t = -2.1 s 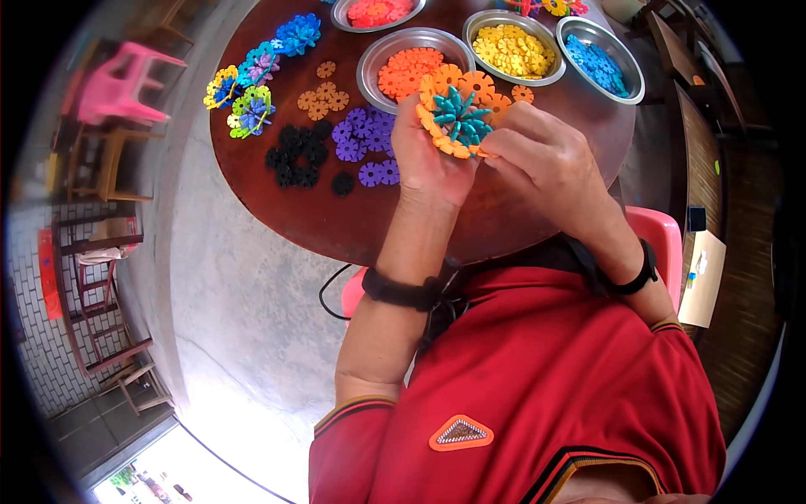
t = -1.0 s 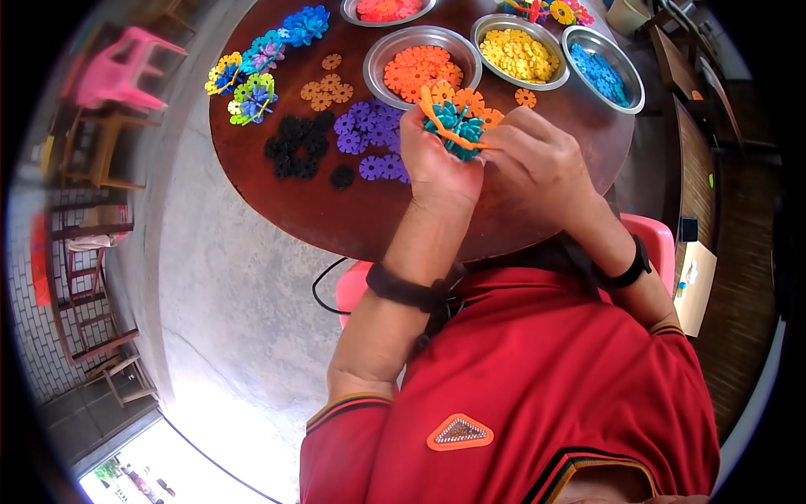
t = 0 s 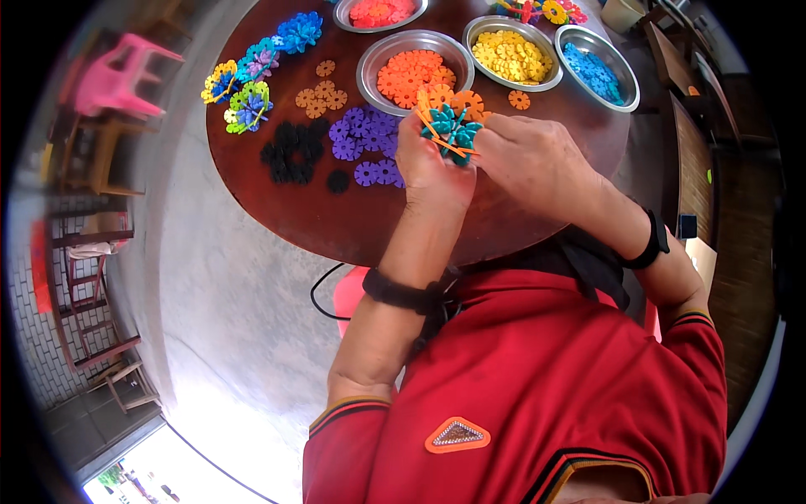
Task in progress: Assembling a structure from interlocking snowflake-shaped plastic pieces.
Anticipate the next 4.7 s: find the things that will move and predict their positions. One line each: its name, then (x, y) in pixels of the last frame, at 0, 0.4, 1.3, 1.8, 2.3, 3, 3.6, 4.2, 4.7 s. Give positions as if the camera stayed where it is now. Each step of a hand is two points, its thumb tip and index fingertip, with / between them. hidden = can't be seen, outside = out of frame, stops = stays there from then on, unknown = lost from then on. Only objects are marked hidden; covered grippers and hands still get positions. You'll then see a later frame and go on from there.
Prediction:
orange and teal snowflake flower: (451, 126) (448, 116) (444, 110) (446, 102) (463, 113) (459, 112) (482, 108) (482, 116) (471, 114)
orange snowflake piece: (519, 100) (517, 121) (511, 159) (539, 157) (481, 118) (480, 141) (507, 137) (506, 125) (502, 136)
left hand: (416, 98)/(441, 87) (392, 82)/(442, 65) (369, 80)/(454, 56) (373, 78)/(448, 57) (414, 77)/(463, 70) (406, 81)/(455, 79) (424, 74)/(471, 67) (424, 73)/(473, 69) (412, 73)/(472, 81)
right hand: (489, 158)/(494, 148) (524, 110)/(519, 98) (521, 181)/(514, 166) (543, 156)/(552, 145) (500, 121)/(502, 113) (502, 141)/(501, 130) (526, 134)/(528, 123) (522, 131)/(526, 119) (520, 136)/(523, 125)

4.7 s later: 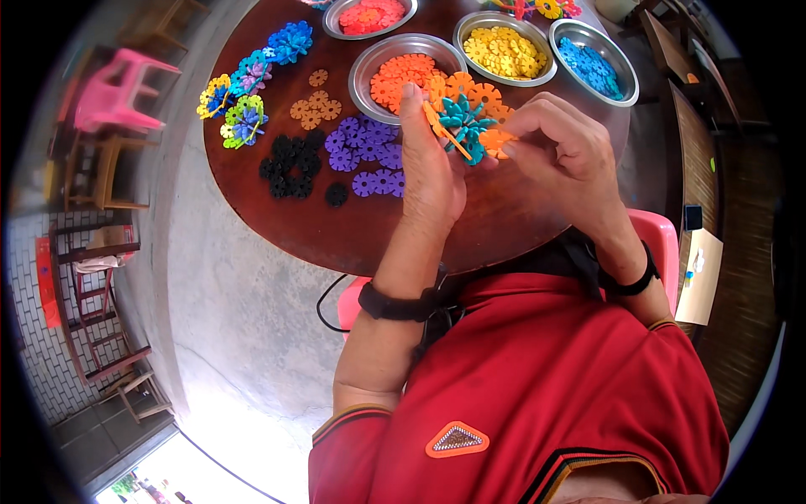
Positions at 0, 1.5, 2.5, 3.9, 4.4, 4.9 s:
orange and teal snowflake flower: (463, 120) (456, 126) (445, 143) (485, 169) (497, 171) (492, 167)
orange snowflake piece: (495, 142) (478, 165) (472, 158) hidden hidden hidden
left hand: (400, 82)/(463, 84) (410, 100)/(430, 78) (411, 106)/(433, 93) (471, 139)/(472, 137) (477, 130)/(464, 138) (471, 153)/(464, 148)
right hand: (514, 141)/(517, 130) (493, 170)/(500, 163) (483, 171)/(498, 168) (543, 140)/(534, 139) (536, 129)/(533, 140) (539, 133)/(532, 139)

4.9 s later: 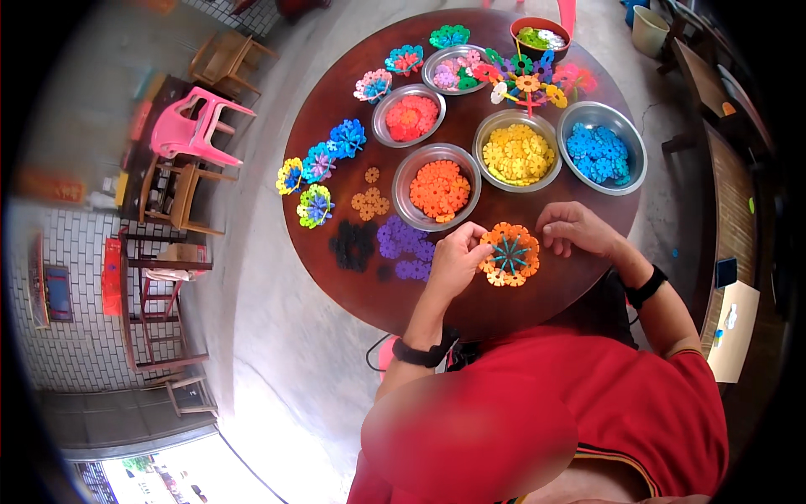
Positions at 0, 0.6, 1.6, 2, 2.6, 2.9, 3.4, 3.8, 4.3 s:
orange and teal snowflake flower: (508, 255) (519, 256) (520, 257) stops
left hand: (490, 243)/(486, 238) (502, 248)/(494, 236) (513, 245)/(499, 240) (513, 244)/(498, 239) (504, 252)/(501, 238) (507, 253)/(500, 238) (515, 254)/(502, 238) (514, 254)/(503, 235) (507, 252)/(501, 238)

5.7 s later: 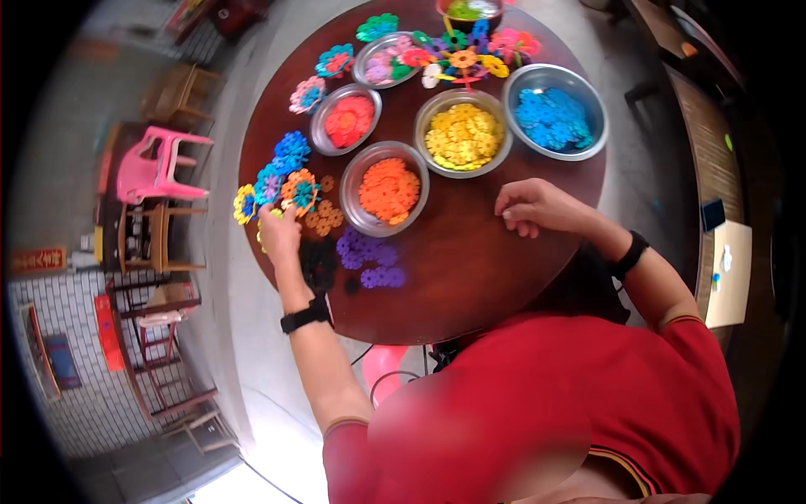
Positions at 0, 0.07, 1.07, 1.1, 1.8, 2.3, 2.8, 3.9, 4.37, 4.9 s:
metal bowl of orange pieces: (385, 189) (385, 189) (386, 172) (386, 172) (388, 176) (388, 176) (388, 176) (384, 164) (376, 125) (376, 122)
metal bowl of blue pieces: (555, 112) (555, 112) (555, 112) (554, 111) (560, 119) (560, 119) (560, 119) (554, 105) (551, 98) (542, 92)
metal bowl of coral-red pieces: (346, 120) (346, 120) (346, 120) (346, 120) (346, 117) (337, 104) (331, 89) stops
red bowl of green and white pieces: (470, 10) (470, 10) (470, 10) (470, 10) (470, 10) (468, 9) (436, 8) stops
left hand: (296, 199)/(283, 196) (296, 204)/(281, 199) (358, 189)/(352, 190) (359, 187)/(353, 188) (335, 151)/(320, 144) (325, 137)/(324, 129) (321, 119)/(320, 113) (355, 156)/(349, 149) (348, 137)/(344, 136) (281, 173)/(276, 169)
right hand: (515, 212)/(508, 214) (509, 212)/(504, 214) (592, 134)/(584, 91) (591, 129)/(585, 88) (547, 26)/(529, 3) (507, 26)/(503, 18) (473, 22)/(469, 12) (588, 92)/(583, 76) (587, 83)/(579, 63) (601, 82)/(596, 47)

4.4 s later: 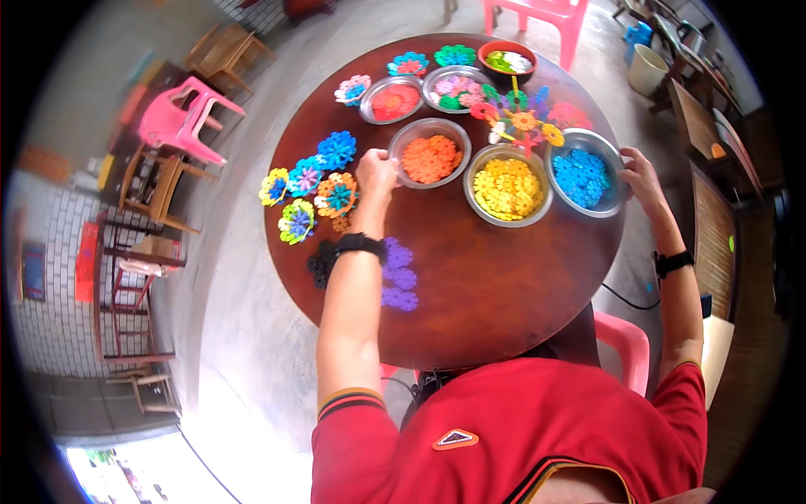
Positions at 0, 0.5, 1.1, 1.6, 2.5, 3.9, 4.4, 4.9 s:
orange and teal snowflake flower: (336, 195) (336, 195) (336, 195) (336, 195) (392, 211) (478, 267) (480, 270) (445, 267)
red bowl of green and white pieces: (506, 63) (506, 63) (506, 63) (506, 63) (506, 63) (511, 63) (520, 62) (548, 72)
left hand: (394, 155)/(390, 153) (322, 168)/(317, 162) (302, 220)/(297, 211) (317, 213)/(315, 204) (373, 222)/(375, 218) (406, 304)/(400, 275) (464, 278)/(453, 259) (425, 270)/(423, 246)
right hand: (620, 169)/(618, 149) (634, 172)/(639, 141) (529, 265)/(521, 244) (532, 263)/(528, 251) (529, 268)/(524, 256) (541, 61)/(527, 59) (547, 71)/(539, 61) (585, 93)/(576, 75)

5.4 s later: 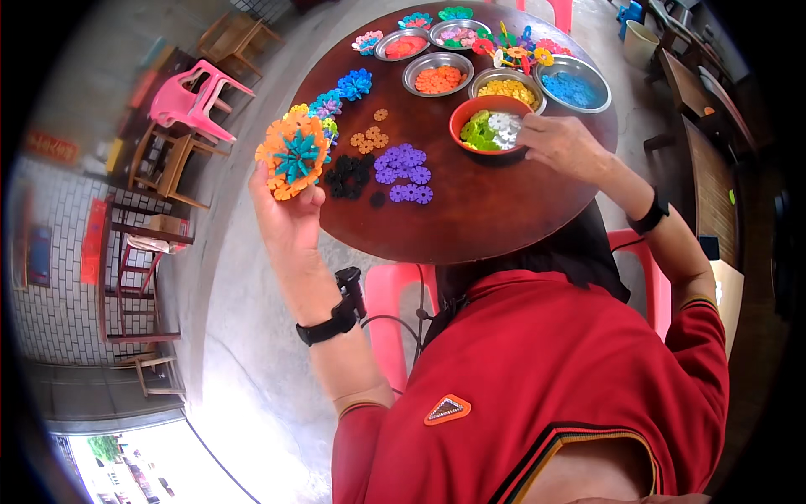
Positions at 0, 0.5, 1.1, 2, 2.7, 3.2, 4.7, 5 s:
orange and teal snowflake flower: (295, 155) (402, 141) (408, 140) (402, 138) (394, 152) (398, 155) (393, 158) (389, 158)
left hand: (262, 159)/(283, 145) (362, 134)/(394, 119) (370, 130)/(404, 115) (362, 133)/(396, 120) (354, 149)/(386, 132) (370, 151)/(395, 135) (358, 162)/(380, 134) (353, 166)/(375, 135)
right hand: (531, 150)/(527, 140) (512, 168)/(510, 160) (508, 134)/(493, 117) (514, 144)/(501, 124) (518, 124)/(517, 119) (516, 152)/(515, 143) (439, 170)/(445, 165) (436, 178)/(450, 174)

